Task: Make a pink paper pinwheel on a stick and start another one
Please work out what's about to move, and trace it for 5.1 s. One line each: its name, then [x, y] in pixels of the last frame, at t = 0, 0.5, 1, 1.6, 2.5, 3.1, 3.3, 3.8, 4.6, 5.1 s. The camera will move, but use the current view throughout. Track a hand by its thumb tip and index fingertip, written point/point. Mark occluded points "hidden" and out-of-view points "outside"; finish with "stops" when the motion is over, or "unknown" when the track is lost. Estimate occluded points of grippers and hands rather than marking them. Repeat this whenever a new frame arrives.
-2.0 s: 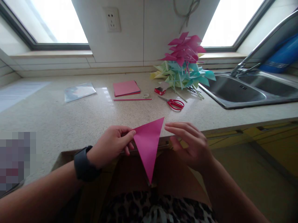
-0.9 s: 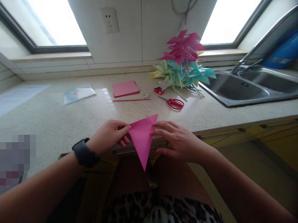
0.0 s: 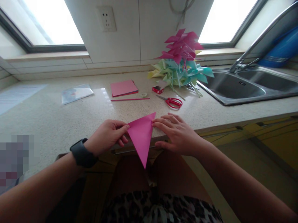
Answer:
folded pink paper triangle: [142, 134] [143, 134] [143, 134] [144, 133] [152, 134] [153, 135] [154, 136] [154, 136] [158, 127] [143, 148]
left hand: [133, 128]/[131, 136] [133, 127]/[131, 136] [133, 127]/[132, 136] [132, 125]/[132, 131] [131, 129]/[135, 135] [131, 131]/[134, 131] [134, 131]/[136, 133] [136, 135]/[137, 138] [139, 142]/[139, 136] [147, 152]/[146, 133]
right hand: [156, 145]/[152, 126] [155, 144]/[152, 125] [157, 142]/[151, 125] [166, 133]/[163, 126] [161, 143]/[155, 140] [164, 144]/[158, 141] [165, 143]/[159, 140] [164, 143]/[158, 141] [164, 138]/[166, 136] [155, 157]/[155, 152]

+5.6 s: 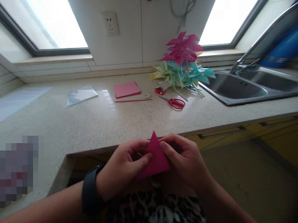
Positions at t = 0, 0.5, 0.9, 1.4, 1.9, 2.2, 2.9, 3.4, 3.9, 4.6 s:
folded pink paper triangle: [155, 159] [157, 162] [150, 169] [148, 171] [153, 162] [152, 158] [151, 152] [153, 150] [155, 149] [160, 165]
left hand: [157, 157]/[159, 148] [157, 157]/[159, 151] [151, 150]/[150, 150] [151, 151]/[150, 153] [145, 143]/[144, 145] [141, 138]/[140, 139] [139, 134]/[137, 136] [140, 134]/[137, 134] [138, 133]/[137, 135] [154, 155]/[157, 159]
right hand: [159, 143]/[156, 146] [159, 144]/[158, 151] [154, 153]/[154, 159] [153, 154]/[155, 162] [157, 152]/[158, 157] [158, 153]/[157, 152] [159, 148]/[158, 148] [162, 143]/[161, 148] [166, 141]/[165, 145] [162, 151]/[160, 152]

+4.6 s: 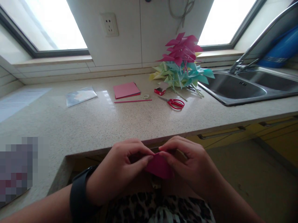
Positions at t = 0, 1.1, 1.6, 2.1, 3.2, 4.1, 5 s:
folded pink paper triangle: [159, 166] [154, 152] [152, 146] [152, 147] [151, 141] [152, 138] [157, 144]
left hand: [153, 156]/[156, 160] [151, 146]/[150, 149] [146, 140]/[146, 144] [147, 141]/[147, 143] [145, 138]/[144, 139] [146, 137]/[143, 137] [147, 139]/[145, 142]
right hand: [162, 152]/[160, 153] [163, 145]/[163, 152] [171, 139]/[171, 147] [168, 142]/[166, 146] [173, 138]/[174, 145] [169, 134]/[164, 139] [152, 152]/[145, 153]

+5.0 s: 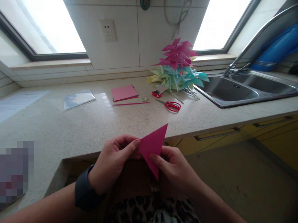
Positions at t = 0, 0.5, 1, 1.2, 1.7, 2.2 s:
folded pink paper triangle: [154, 146] [148, 131] [146, 130] [144, 123] [149, 132] [147, 130]
left hand: [144, 141]/[141, 144] [138, 142]/[142, 135] [140, 151]/[144, 141] [141, 152]/[144, 144] [141, 152]/[145, 140] [139, 151]/[144, 140]
right hand: [148, 154]/[142, 155] [155, 135]/[154, 129] [145, 144]/[140, 131] [143, 152]/[136, 132] [149, 126]/[141, 121] [154, 121]/[147, 112]

